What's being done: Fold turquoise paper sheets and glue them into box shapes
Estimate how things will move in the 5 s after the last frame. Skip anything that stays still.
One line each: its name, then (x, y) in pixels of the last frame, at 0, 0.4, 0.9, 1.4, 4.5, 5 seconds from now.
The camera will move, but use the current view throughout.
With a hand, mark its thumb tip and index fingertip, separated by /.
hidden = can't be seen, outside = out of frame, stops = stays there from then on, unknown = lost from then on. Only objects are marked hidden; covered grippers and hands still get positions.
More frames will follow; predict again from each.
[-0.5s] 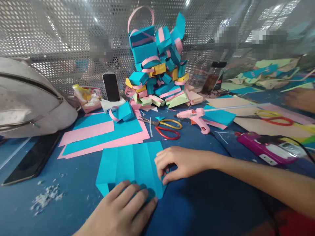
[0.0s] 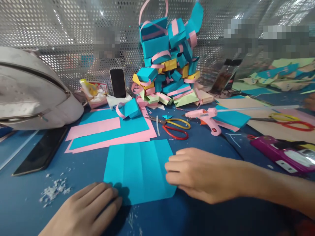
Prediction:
creased turquoise paper sheet: (140, 170) (140, 173) (133, 173) (135, 172) (130, 171) (133, 169)
left hand: (110, 214)/(122, 204) (111, 196)/(114, 202) (111, 223)/(123, 210) (110, 221)/(127, 195) unknown
right hand: (180, 188)/(182, 187) (161, 201)/(165, 188) (159, 191)/(166, 193) (152, 201)/(143, 192) (140, 206)/(126, 195) (169, 194)/(152, 182)

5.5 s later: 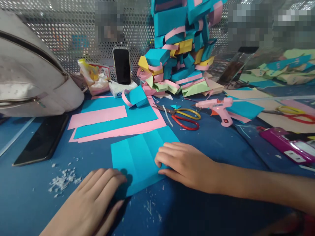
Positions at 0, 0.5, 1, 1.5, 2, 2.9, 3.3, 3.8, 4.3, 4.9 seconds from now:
creased turquoise paper sheet: (145, 159) (146, 157) (145, 156) (146, 155) (148, 154) (147, 153) (147, 152) (150, 153) (151, 156) (149, 156)
right hand: (159, 172)/(163, 168) (159, 169)/(164, 168) (165, 165)/(162, 169) (164, 166)/(159, 168) (186, 172)/(173, 173) (173, 165)/(177, 161) (177, 160)/(180, 159) (193, 151)/(190, 150) (180, 163)/(182, 165) (171, 168)/(175, 167)

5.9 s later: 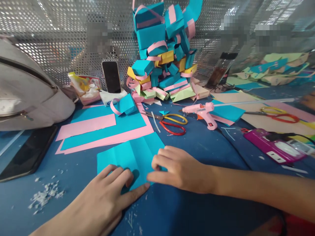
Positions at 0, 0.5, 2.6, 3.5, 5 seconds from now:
creased turquoise paper sheet: (133, 163) (134, 160) (134, 167) (137, 168) (154, 214)
left hand: (121, 200)/(152, 184) (127, 197)/(152, 181) (110, 226)/(121, 204) (135, 187)/(129, 195) outside
right hand: (155, 174)/(153, 175) (185, 173)/(168, 171) (179, 179)/(174, 172) (142, 191)/(149, 184) (193, 219)/(185, 212)

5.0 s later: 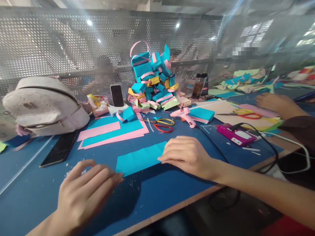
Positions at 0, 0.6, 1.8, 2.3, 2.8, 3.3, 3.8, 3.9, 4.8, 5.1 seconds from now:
creased turquoise paper sheet: (143, 158) (135, 164) (138, 149) (138, 146) stops
left hand: (117, 176)/(119, 178) (94, 193)/(104, 185) (117, 174)/(134, 169) (115, 173)/(132, 166) (120, 175)/(127, 170) (127, 162)/(126, 169) (127, 162)/(131, 165) (128, 158)/(130, 159) (123, 164)/(135, 158) (130, 161)/(131, 164)
right hand: (163, 160)/(160, 160) (190, 151)/(184, 152) (155, 170)/(144, 157) (167, 158)/(158, 149) (164, 148)/(162, 146) (145, 165)/(138, 165) (144, 167)/(137, 164) (144, 167)/(137, 164) (144, 166)/(138, 165) (145, 163)/(138, 163)

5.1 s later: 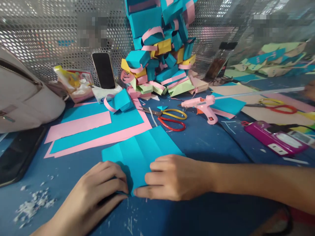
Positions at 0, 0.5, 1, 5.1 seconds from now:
left hand: (125, 190)/(127, 195) (127, 186)/(130, 193) (128, 179)/(133, 170) unknown
right hand: (151, 193)/(139, 192) (151, 195)/(142, 192) (152, 198)/(143, 192) (146, 198)/(136, 193)

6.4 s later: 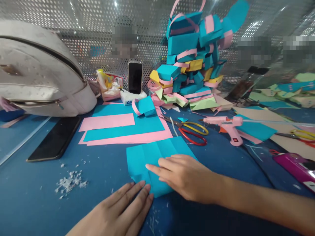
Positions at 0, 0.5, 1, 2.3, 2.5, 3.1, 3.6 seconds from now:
creased turquoise paper sheet: (160, 165) (156, 164) (155, 164) (171, 170) (169, 164) (165, 170) (155, 172)
left hand: (143, 225)/(154, 199) (138, 220)/(153, 199) (138, 218)/(153, 198) (145, 217)/(166, 202) (169, 197)/(175, 189) (166, 203)/(173, 193) (162, 218)/(187, 209)
right hand: (161, 180)/(147, 168) (149, 193)/(135, 180) (146, 182)/(132, 174) (191, 166)/(179, 160) (211, 178)/(202, 174) (206, 196)/(196, 189) (199, 200)/(190, 194)

